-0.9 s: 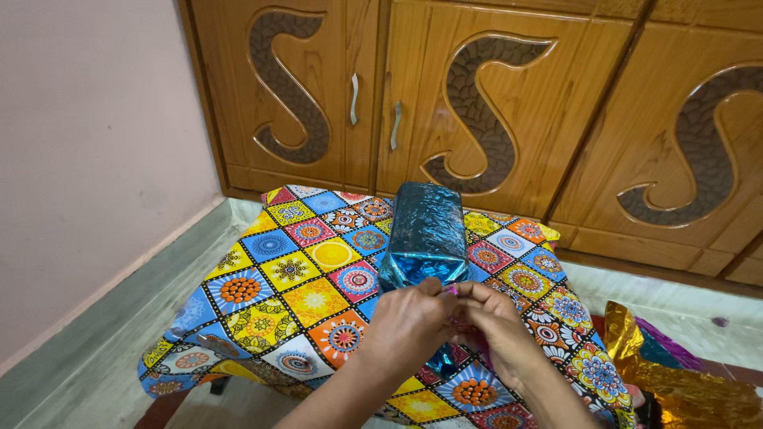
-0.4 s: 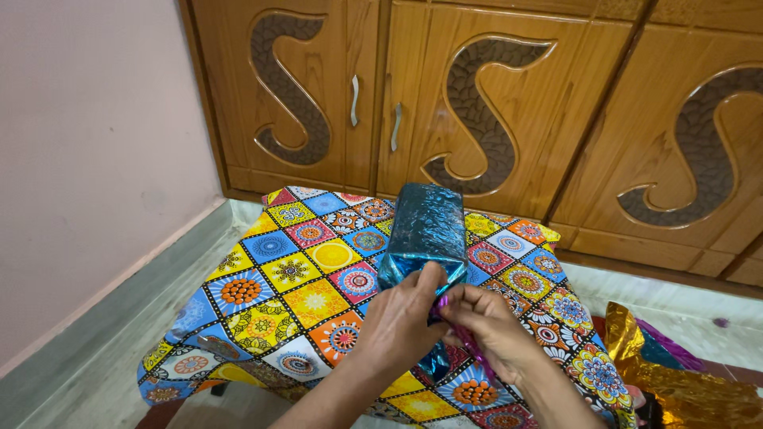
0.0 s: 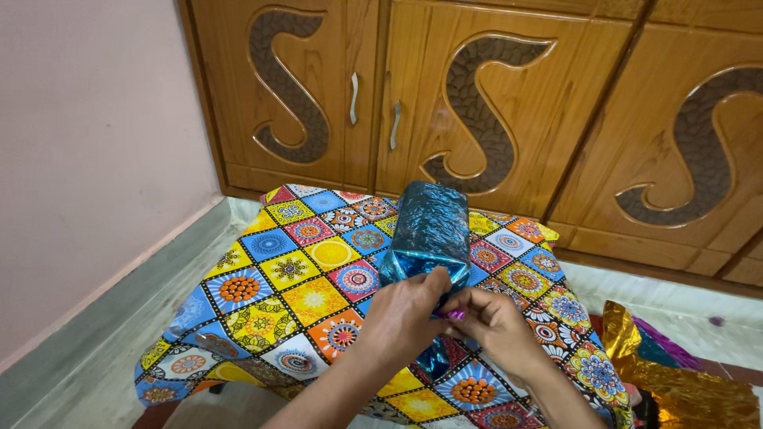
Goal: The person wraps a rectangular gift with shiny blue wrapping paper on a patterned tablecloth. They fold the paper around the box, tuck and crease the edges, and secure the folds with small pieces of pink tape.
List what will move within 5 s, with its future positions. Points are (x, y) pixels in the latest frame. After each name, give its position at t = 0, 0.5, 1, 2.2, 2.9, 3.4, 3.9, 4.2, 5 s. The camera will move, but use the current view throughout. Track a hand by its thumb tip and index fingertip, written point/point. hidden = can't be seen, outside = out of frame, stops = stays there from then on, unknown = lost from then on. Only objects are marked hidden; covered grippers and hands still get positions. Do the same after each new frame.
pink foil ribbon strip: (457, 315) (491, 307) (520, 290) (488, 306) (485, 311) (476, 314) hidden hidden hidden
left hand: (446, 327)/(439, 287) (484, 324)/(473, 312) (491, 294)/(502, 296) (483, 303)/(500, 286) (469, 304)/(470, 302) (465, 310)/(474, 297) (464, 306)/(463, 302) (454, 307)/(454, 303) (443, 298)/(454, 294)
right hand: (451, 314)/(445, 313) (506, 302)/(498, 300) (504, 309)/(502, 300) (485, 321)/(479, 316) (484, 315)/(477, 307) (474, 323)/(472, 313) (470, 322)/(471, 324) stops

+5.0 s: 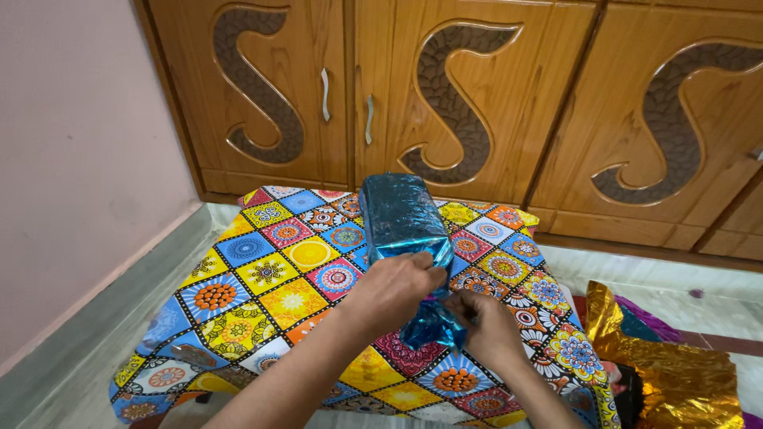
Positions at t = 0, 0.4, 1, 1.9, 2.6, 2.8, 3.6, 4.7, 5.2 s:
shiny blue wrapped gift box: (404, 225) (411, 222) (408, 243) (416, 254) (425, 257) (419, 263) (420, 261) (407, 261) (396, 267)
pink foil ribbon strip: hidden (430, 293) (399, 313) (317, 304) (312, 282) (316, 294) hidden hidden hidden
left hand: (419, 287)/(430, 282) (425, 282)/(429, 274) (385, 213)/(395, 232) (399, 279)/(417, 191) (381, 294)/(396, 207) (383, 304)/(400, 215) (373, 290)/(407, 220) (378, 233)/(372, 229) (372, 229)/(392, 240)
right hand: (452, 312)/(448, 307) (454, 303)/(448, 286) (467, 229)/(448, 238) (463, 282)/(472, 257) (463, 291)/(480, 208) (452, 299)/(459, 209) (435, 294)/(453, 210) (443, 235)/(424, 249) (442, 258)/(438, 260)

